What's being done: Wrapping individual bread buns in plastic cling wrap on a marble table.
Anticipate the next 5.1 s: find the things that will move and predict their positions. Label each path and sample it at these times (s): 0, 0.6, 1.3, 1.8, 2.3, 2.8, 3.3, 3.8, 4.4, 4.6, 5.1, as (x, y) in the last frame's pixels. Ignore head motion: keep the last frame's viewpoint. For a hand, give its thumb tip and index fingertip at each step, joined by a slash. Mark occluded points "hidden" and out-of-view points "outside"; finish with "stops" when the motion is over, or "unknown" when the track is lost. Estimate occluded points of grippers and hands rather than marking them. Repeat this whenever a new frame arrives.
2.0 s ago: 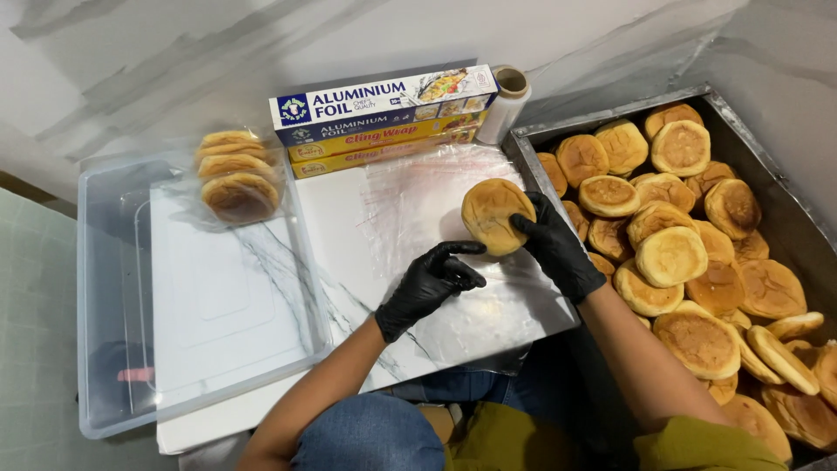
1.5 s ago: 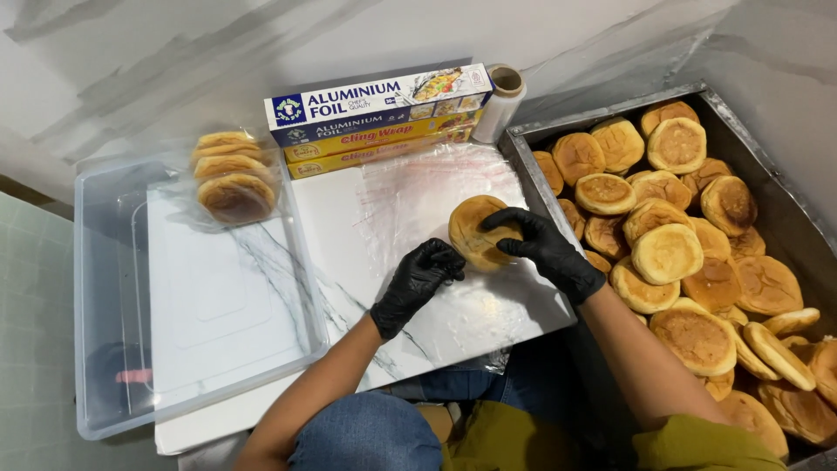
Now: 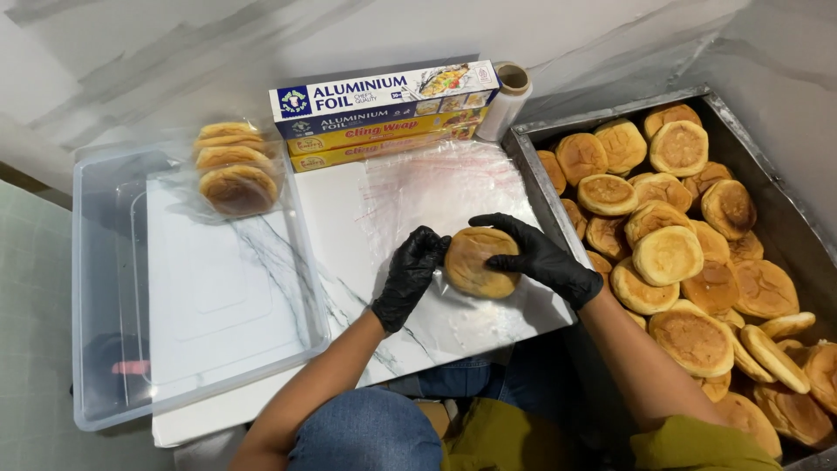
golden round bread bun: (481, 262) (479, 271) (480, 244) (482, 248) (482, 258) (482, 261) (480, 257) (481, 264) (474, 258) (474, 259) (474, 274)
clear plastic bag: (481, 285) (479, 281) (478, 267) (481, 263) (481, 268) (481, 269) (481, 268) (481, 270) (475, 266) (474, 265) (474, 274)
left hand: (448, 241)/(443, 244) (452, 238)/(439, 245) (475, 259)/(473, 245) (469, 244)/(474, 235) (459, 229)/(466, 232) (461, 237)/(470, 228) (479, 251)/(472, 226) (471, 251)/(469, 231) (460, 239)/(459, 213) (456, 238)/(457, 215) (460, 246)/(465, 226)
right hand: (479, 269)/(471, 219) (479, 256)/(472, 232) (498, 217)/(502, 203) (502, 212)/(502, 206) (487, 223)/(486, 206) (500, 214)/(501, 209) (488, 230)/(494, 213) (507, 214)/(504, 209) (526, 241)/(499, 208) (502, 254)/(491, 216) (500, 245)/(500, 228)

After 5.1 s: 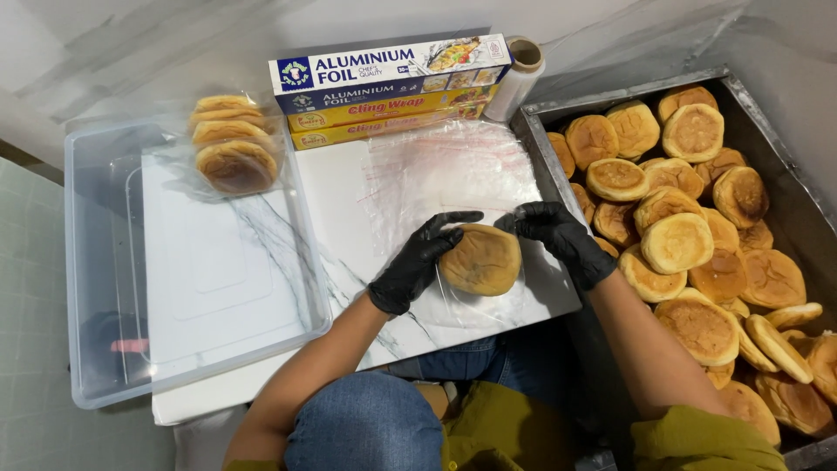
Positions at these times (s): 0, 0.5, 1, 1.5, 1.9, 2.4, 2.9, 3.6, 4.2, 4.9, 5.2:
golden round bread bun: (479, 259) (474, 252) (467, 240) (486, 243) (494, 239) (478, 224) (478, 231) (481, 226) (476, 238) (477, 225) (475, 221)
clear plastic bag: (479, 259) (475, 250) (468, 243) (484, 235) (493, 236) (478, 227) (478, 232) (481, 228) (476, 237) (477, 225) (475, 221)
left hand: (467, 230)/(471, 209) (462, 223)/(463, 204) (451, 215)/(450, 192) (447, 211)/(465, 191) (493, 245)/(483, 207) (467, 222)/(464, 208) (476, 226)/(473, 209) (446, 206)/(454, 194) (450, 202)/(465, 187) (455, 196)/(451, 182) (447, 198)/(447, 178)
right hand: (506, 230)/(506, 212) (517, 190)/(504, 198) (497, 204)/(492, 206) (525, 191)/(518, 193) (536, 186)/(525, 187) (513, 203)/(515, 193) (517, 200)/(519, 200) (516, 194)/(518, 190) (507, 198)/(508, 193) (515, 194)/(516, 192) (516, 187)/(517, 185)

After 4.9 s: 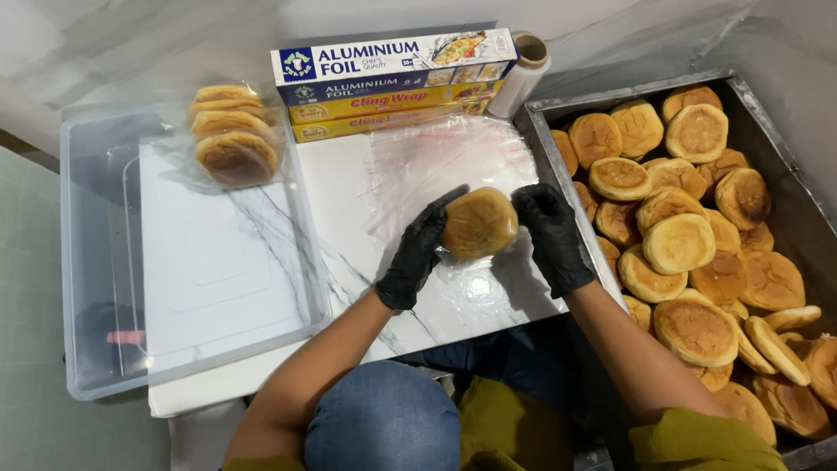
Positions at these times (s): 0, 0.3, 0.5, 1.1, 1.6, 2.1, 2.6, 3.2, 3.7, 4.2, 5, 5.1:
golden round bread bun: (479, 222) (477, 218) (478, 222) (490, 240) (490, 233) (494, 229) (471, 210) (469, 216) (476, 214) (473, 218) (458, 214) (459, 214)
clear plastic bag: (479, 222) (477, 218) (478, 223) (490, 239) (490, 233) (494, 229) (471, 211) (469, 216) (476, 214) (473, 218) (458, 214) (459, 214)
left hand: (457, 192)/(453, 179) (449, 194)/(449, 174) (454, 197)/(456, 180) (477, 219)/(486, 198) (501, 252)/(485, 220) (487, 241)/(479, 224) (476, 218)/(468, 201) (469, 230)/(458, 209) (474, 244)/(460, 210) (457, 221)/(456, 203) (452, 213)/(444, 193) (451, 215)/(445, 198)
right hand: (517, 192)/(519, 190) (519, 184)/(520, 183) (522, 188)/(523, 186) (518, 189)/(514, 185) (529, 183)/(520, 185) (536, 178)/(528, 176) (508, 207)/(513, 192) (508, 191)/(503, 185) (517, 192)/(516, 187) (514, 200)/(511, 196) (498, 214)/(501, 206) (499, 216)/(502, 212)

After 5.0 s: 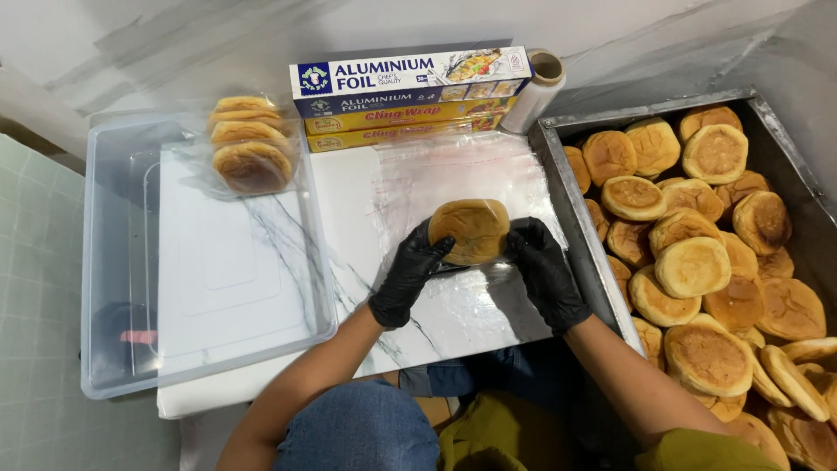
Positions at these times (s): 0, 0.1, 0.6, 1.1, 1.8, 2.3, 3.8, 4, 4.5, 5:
clear plastic bag: (468, 232) (469, 232) (474, 227) (473, 223) (471, 222) (470, 224) (490, 227) (495, 222) (494, 218) (500, 240)
left hand: (462, 232)/(454, 212) (461, 233)/(455, 216) (457, 237)/(456, 213) (450, 233)/(451, 222) (443, 224)/(443, 208) (443, 221)/(441, 208) (473, 239)/(458, 202) (459, 236)/(446, 201) stops
right hand: (508, 233)/(512, 225) (510, 234)/(512, 231) (497, 237)/(504, 226) (492, 242)/(498, 230) (516, 230)/(510, 224) (513, 225)/(507, 221) (491, 227)/(508, 226) (498, 228)/(502, 213) (529, 222)/(519, 209) (549, 210)/(532, 203)

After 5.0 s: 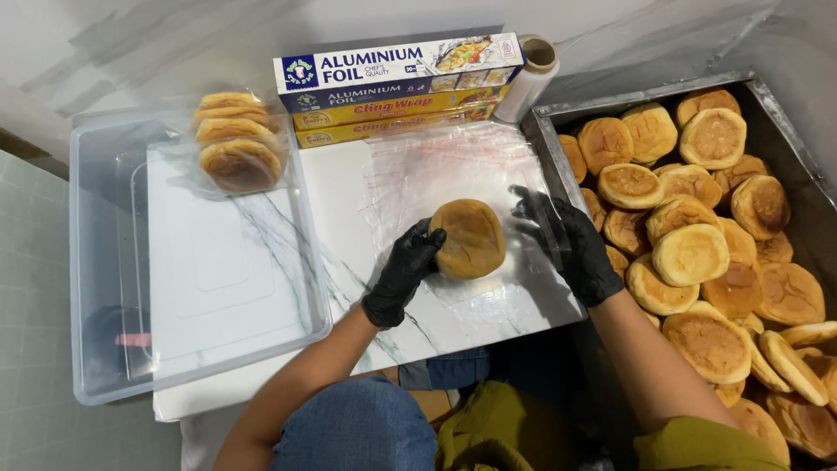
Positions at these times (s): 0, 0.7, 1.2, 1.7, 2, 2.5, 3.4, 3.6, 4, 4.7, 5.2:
golden round bread bun: (467, 238) (472, 250) (475, 249) (475, 250) (472, 253) (469, 240) (459, 242) (458, 245) (443, 230) (449, 223) (486, 243)
clear plastic bag: (494, 234) (495, 252) (497, 253) (497, 254) (496, 257) (492, 241) (485, 243) (483, 244) (464, 221) (470, 212) (485, 233)
left hand: (453, 228)/(447, 213) (451, 232)/(460, 217) (453, 232)/(466, 214) (448, 225)/(464, 209) (445, 228)/(463, 208) (459, 223)/(463, 202) (451, 225)/(453, 216) (454, 228)/(451, 213) (431, 211)/(430, 200) (430, 226)/(430, 205) (453, 237)/(451, 206)
right hand: (544, 203)/(526, 196) (533, 217)/(525, 206) (543, 240)/(542, 225) (528, 256)/(532, 235) (519, 264)/(527, 238) (480, 235)/(495, 201) (501, 232)/(493, 222) (506, 226)/(495, 208) (505, 236)/(510, 190) (513, 223)/(511, 208) (528, 199)/(528, 202)

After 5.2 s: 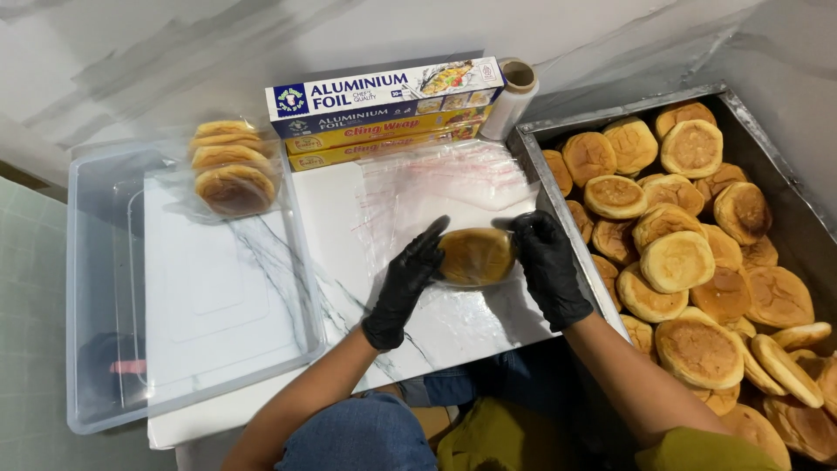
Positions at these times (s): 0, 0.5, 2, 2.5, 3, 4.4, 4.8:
golden round bread bun: (475, 256) (475, 242) (476, 219) (473, 218) (475, 219) (483, 247) (495, 233)
clear plastic bag: (473, 246) (473, 234) (476, 217) (475, 220) (478, 223) (482, 248) (497, 233)
left hand: (442, 252)/(440, 221) (438, 236)/(431, 228) (442, 209)/(437, 205) (433, 217)/(419, 197) (475, 251)/(488, 228) (458, 222)/(454, 213) (426, 210)/(431, 192)
right hand: (513, 212)/(514, 214) (520, 214)/(525, 207) (523, 209)/(522, 205) (515, 213)/(525, 209) (510, 221)/(517, 209) (488, 236)/(500, 219) (501, 216)/(510, 203)

